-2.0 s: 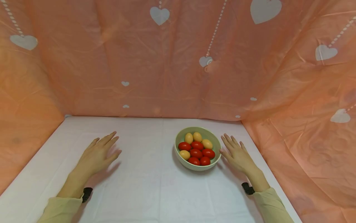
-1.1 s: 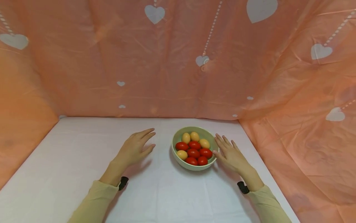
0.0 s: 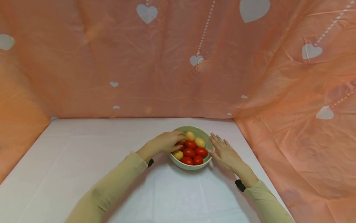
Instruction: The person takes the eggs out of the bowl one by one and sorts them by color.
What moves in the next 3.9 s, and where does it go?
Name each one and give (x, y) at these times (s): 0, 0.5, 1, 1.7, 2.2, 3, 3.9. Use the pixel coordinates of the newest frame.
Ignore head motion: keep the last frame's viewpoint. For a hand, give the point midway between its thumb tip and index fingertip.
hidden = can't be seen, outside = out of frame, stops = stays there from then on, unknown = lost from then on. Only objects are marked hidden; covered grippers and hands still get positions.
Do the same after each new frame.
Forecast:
red egg: (179, 144) (179, 146) (179, 147) (180, 145) (182, 143) (174, 135) (136, 138)
left hand: (182, 145) (180, 150) (177, 150) (180, 147) (182, 143) (174, 135) (136, 137)

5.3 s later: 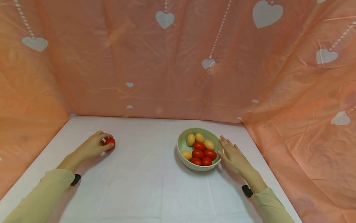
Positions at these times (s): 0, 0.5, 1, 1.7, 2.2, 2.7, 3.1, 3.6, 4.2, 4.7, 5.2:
left hand: (111, 142) (108, 141) (108, 141) (109, 139) (119, 134) (139, 133) (153, 131) (173, 131) (192, 139) (196, 152) (198, 156)

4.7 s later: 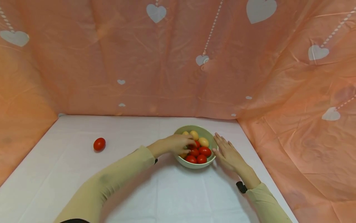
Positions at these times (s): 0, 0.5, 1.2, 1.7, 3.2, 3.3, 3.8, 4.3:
red egg: (194, 152) (195, 152) (195, 152) (195, 150) (174, 133) (171, 132) (152, 133) (133, 134)
left hand: (190, 150) (192, 154) (192, 154) (193, 151) (174, 133) (170, 133) (152, 133) (133, 134)

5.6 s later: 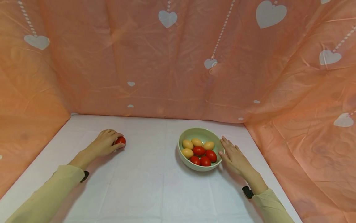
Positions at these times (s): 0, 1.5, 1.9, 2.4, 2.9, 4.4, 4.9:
left hand: (121, 141) (122, 139) (131, 134) (152, 132) (172, 131) (199, 151) (199, 153)

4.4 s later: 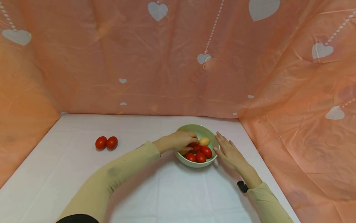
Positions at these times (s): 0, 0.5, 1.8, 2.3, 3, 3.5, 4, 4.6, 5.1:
red egg: (195, 147) (195, 148) (193, 140) (184, 134) (162, 134) (146, 137) (131, 139) (124, 141) (123, 143)
left hand: (193, 148) (194, 150) (192, 141) (183, 135) (161, 134) (145, 138) (131, 139) (124, 141) (123, 142)

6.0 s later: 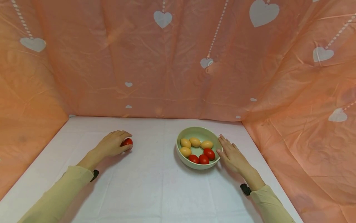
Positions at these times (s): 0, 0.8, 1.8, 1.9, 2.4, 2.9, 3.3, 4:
left hand: (129, 141) (153, 133) (190, 140) (193, 141) (200, 152) (195, 159) stops

